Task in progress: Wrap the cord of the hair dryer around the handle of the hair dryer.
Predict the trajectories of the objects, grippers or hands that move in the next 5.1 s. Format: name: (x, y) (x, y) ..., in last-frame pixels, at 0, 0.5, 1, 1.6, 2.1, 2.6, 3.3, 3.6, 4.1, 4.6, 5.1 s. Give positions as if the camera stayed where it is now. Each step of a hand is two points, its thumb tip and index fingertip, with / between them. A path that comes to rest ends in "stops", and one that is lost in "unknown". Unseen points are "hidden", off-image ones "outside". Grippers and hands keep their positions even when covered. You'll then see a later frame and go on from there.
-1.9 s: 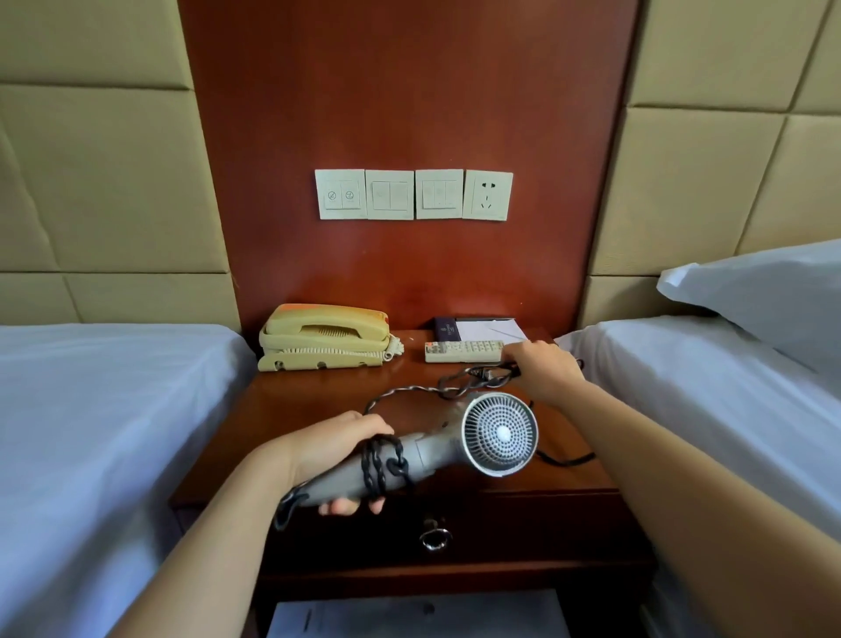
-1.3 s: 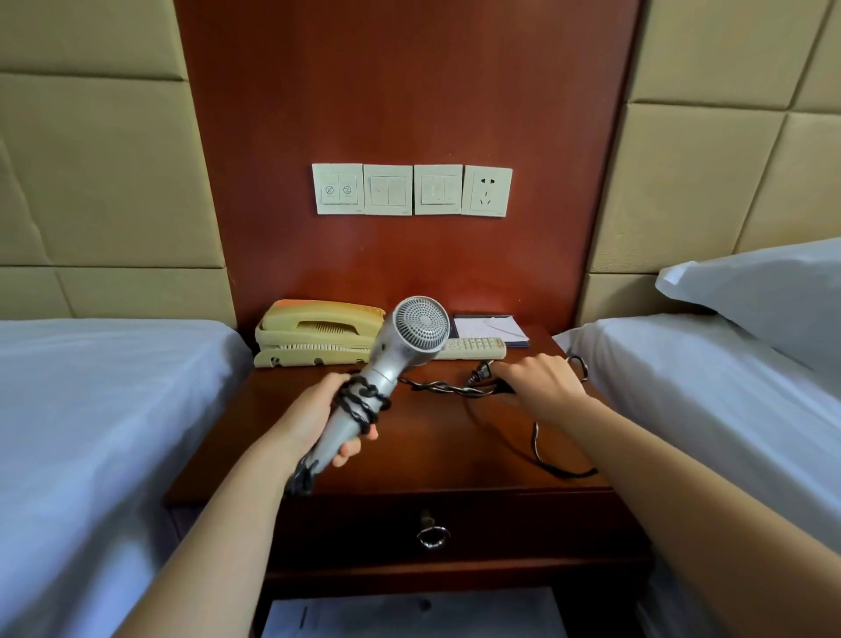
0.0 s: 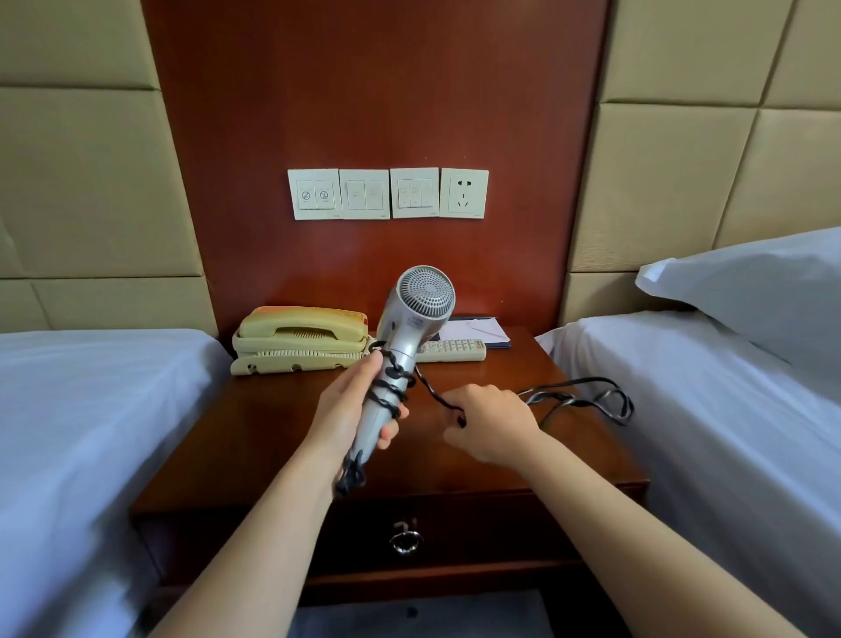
silver hair dryer with black cord: (399, 355) (386, 351) (395, 371) (419, 409) (423, 411) (426, 404) (414, 424) (392, 430) (350, 425) (411, 418) (418, 411)
left hand: (383, 351)/(401, 368) (380, 354)/(388, 375) (395, 378)/(385, 401) (439, 451)/(397, 426) (440, 430)/(405, 427) (437, 408)/(410, 419) (384, 393)/(365, 431) (355, 399)/(332, 439) (309, 402)/(310, 408) (389, 392)/(374, 397) (401, 388)/(383, 407)
right hand: (445, 421)/(442, 423) (450, 416)/(434, 408) (420, 415)/(422, 418) (410, 418)/(436, 441) (426, 390)/(432, 413) (454, 353)/(447, 374) (485, 327)/(505, 358) (518, 341)/(524, 370) (524, 368)/(529, 377) (472, 379)/(458, 387) (444, 354)/(448, 378)

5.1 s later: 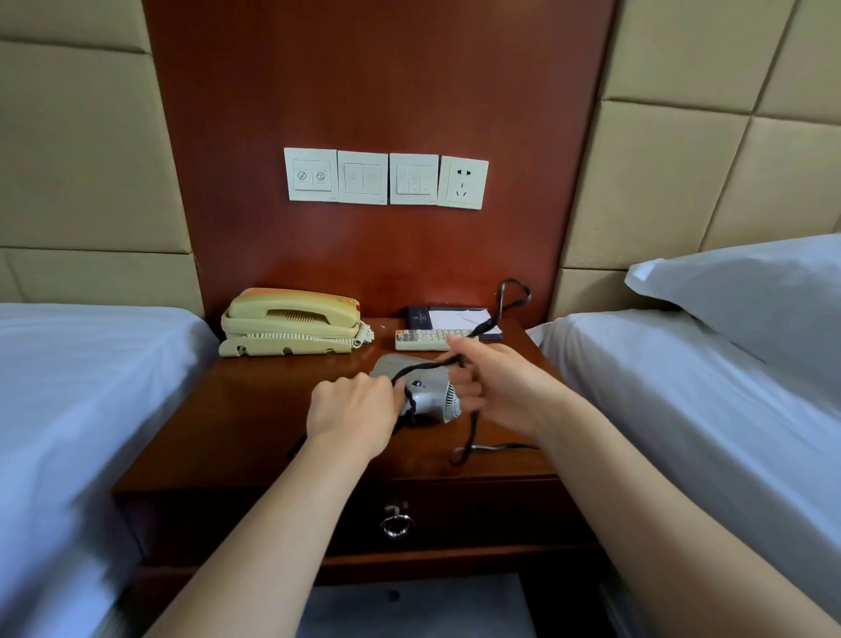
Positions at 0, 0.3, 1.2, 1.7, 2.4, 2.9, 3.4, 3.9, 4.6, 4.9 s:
silver hair dryer with black cord: (414, 397) (386, 389) (362, 378) (292, 326) (326, 337) (300, 340) (353, 350) (394, 375) (419, 408) (425, 425)
left hand: (397, 374)/(377, 392) (355, 361)/(350, 365) (365, 379)/(363, 418) (282, 340)/(310, 354) (303, 349)/(335, 360) (275, 355)/(310, 372) (322, 308)/(331, 358) (439, 384)/(386, 401) (394, 382)/(371, 417) (400, 398)/(391, 429)
right hand: (443, 341)/(446, 365) (475, 312)/(509, 344) (560, 359)/(561, 390) (489, 387)/(498, 389) (452, 366)/(431, 459) (463, 378)/(445, 378) (417, 345)/(390, 318) (396, 314)/(379, 332) (457, 338)/(497, 360) (474, 352)/(502, 367)

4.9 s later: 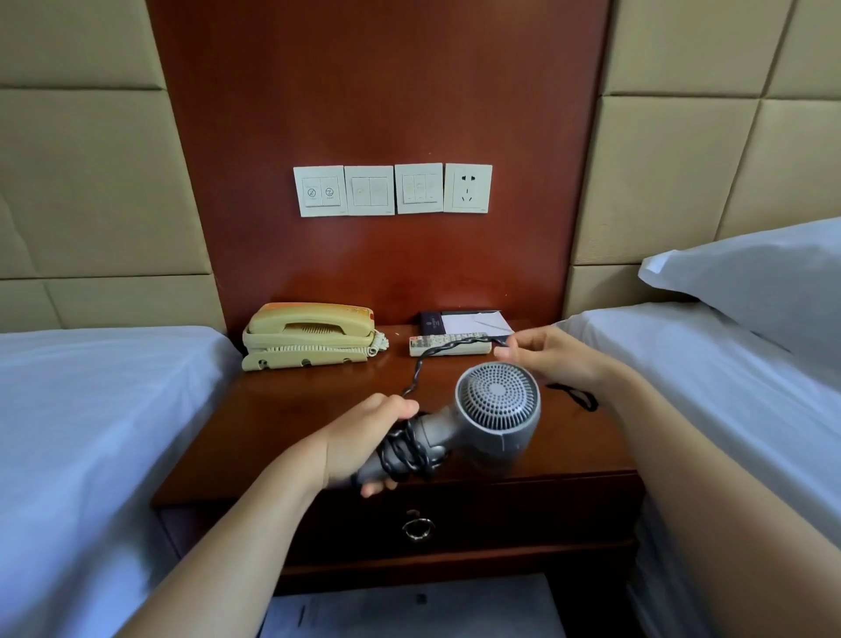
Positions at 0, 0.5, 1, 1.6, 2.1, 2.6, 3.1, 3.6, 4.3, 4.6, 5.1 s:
silver hair dryer with black cord: (440, 430) (392, 356) (373, 357) (395, 371) (410, 376) (415, 395) (386, 350) (354, 356) (423, 407) (457, 417) (448, 412)
left hand: (414, 405)/(407, 435) (375, 343)/(406, 393) (386, 410)/(354, 360) (406, 384)/(380, 382) (388, 353)/(390, 363) (383, 366)/(371, 421) (358, 339)/(403, 387) (325, 352)/(359, 386) (389, 335)/(413, 373) (447, 376)/(439, 395) (402, 380)/(414, 394)
right hand: (484, 357)/(513, 369) (461, 425)/(484, 435) (448, 405)/(426, 398) (381, 378)/(393, 375) (428, 354)/(442, 347) (479, 287)/(502, 323) (484, 361)/(509, 391) (399, 397)/(453, 414) (391, 371)/(398, 379) (417, 376)/(437, 379) (496, 340)/(515, 366)

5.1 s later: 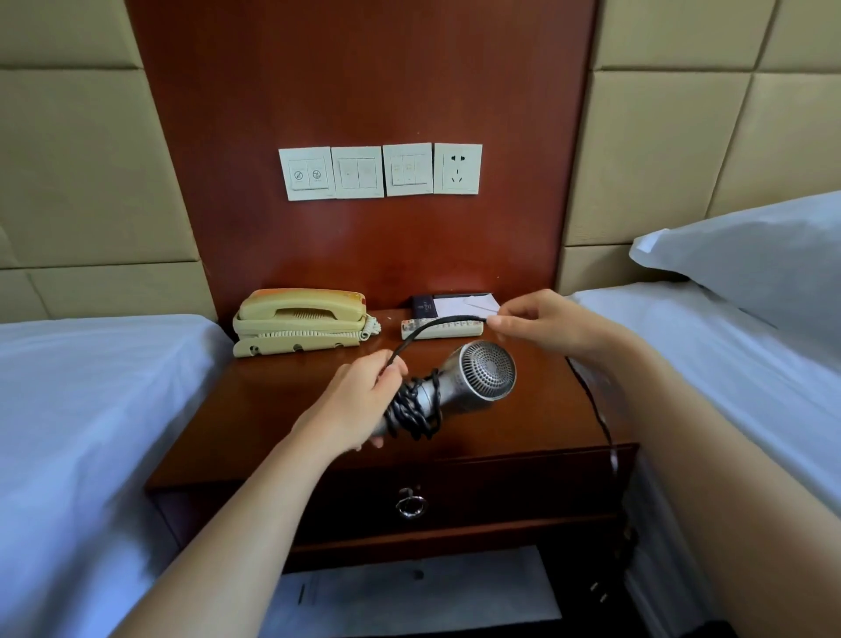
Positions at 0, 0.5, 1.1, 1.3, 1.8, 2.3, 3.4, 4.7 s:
silver hair dryer with black cord: (438, 392) (428, 372) (376, 358) (386, 362) (434, 409) (480, 420) (379, 341) (454, 387)
left hand: (391, 361)/(404, 375) (374, 366)/(394, 365) (329, 365)/(350, 378) (342, 360)/(350, 383) (382, 313)/(435, 365) (433, 368)/(443, 367) (329, 332)/(338, 355) (410, 363)/(406, 405)
right hand: (485, 319)/(504, 345) (492, 356)/(509, 382) (433, 422)/(458, 436) (399, 401)/(399, 411) (370, 367)/(368, 368) (426, 385)/(460, 382) (390, 409)/(404, 412) unknown

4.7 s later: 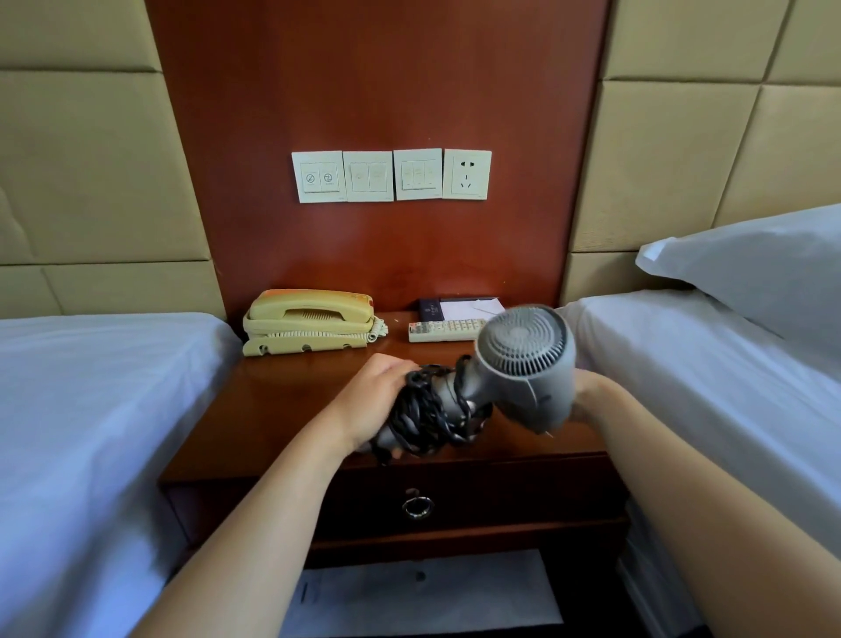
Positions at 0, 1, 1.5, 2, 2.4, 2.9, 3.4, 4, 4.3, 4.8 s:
silver hair dryer with black cord: (464, 389) (414, 363) (432, 379) (430, 378) (427, 376) (434, 376) (425, 372) (417, 373) (414, 370) (408, 365)
left hand: (421, 365)/(417, 406) (381, 348)/(386, 385) (400, 377)/(414, 386) (393, 364)/(398, 391) (413, 365)/(418, 380) (414, 372)/(437, 364) (417, 357)/(418, 367) (402, 369)/(394, 378) (393, 368)/(401, 370) (378, 362)/(378, 380)

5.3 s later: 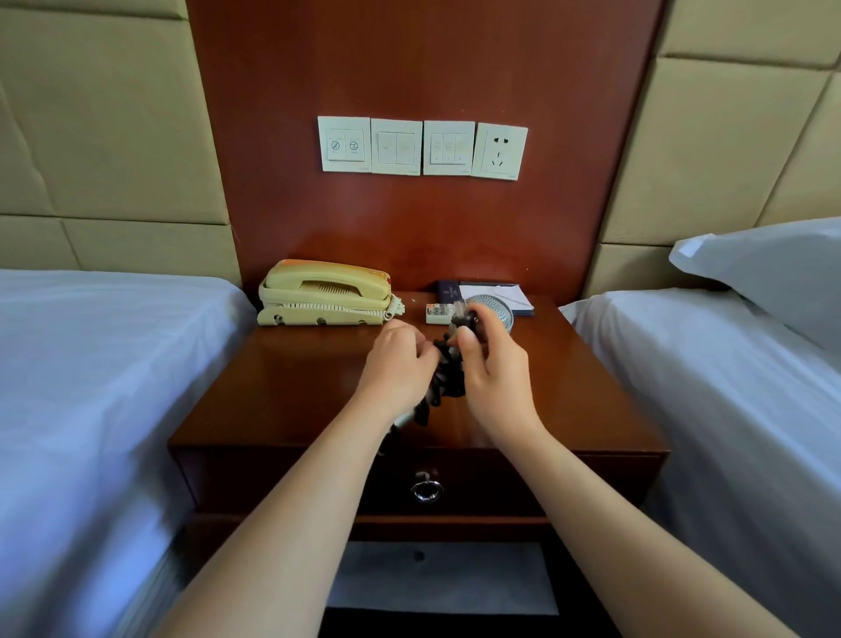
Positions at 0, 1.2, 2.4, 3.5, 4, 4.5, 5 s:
silver hair dryer with black cord: (449, 355) (437, 356) (398, 357) (407, 378) (414, 375) (426, 377) (428, 377)
left hand: (425, 339)/(425, 355) (407, 379)/(412, 365) (379, 376)/(383, 352) (393, 384)/(393, 377) (410, 371)/(407, 364) (422, 357)/(417, 358) (403, 360)/(401, 352)
right hand: (463, 325)/(462, 304) (472, 338)/(470, 326) (418, 337)/(426, 341) (394, 356)/(389, 370) (404, 379)/(416, 365) (439, 371)/(434, 365) (434, 361)/(431, 351)

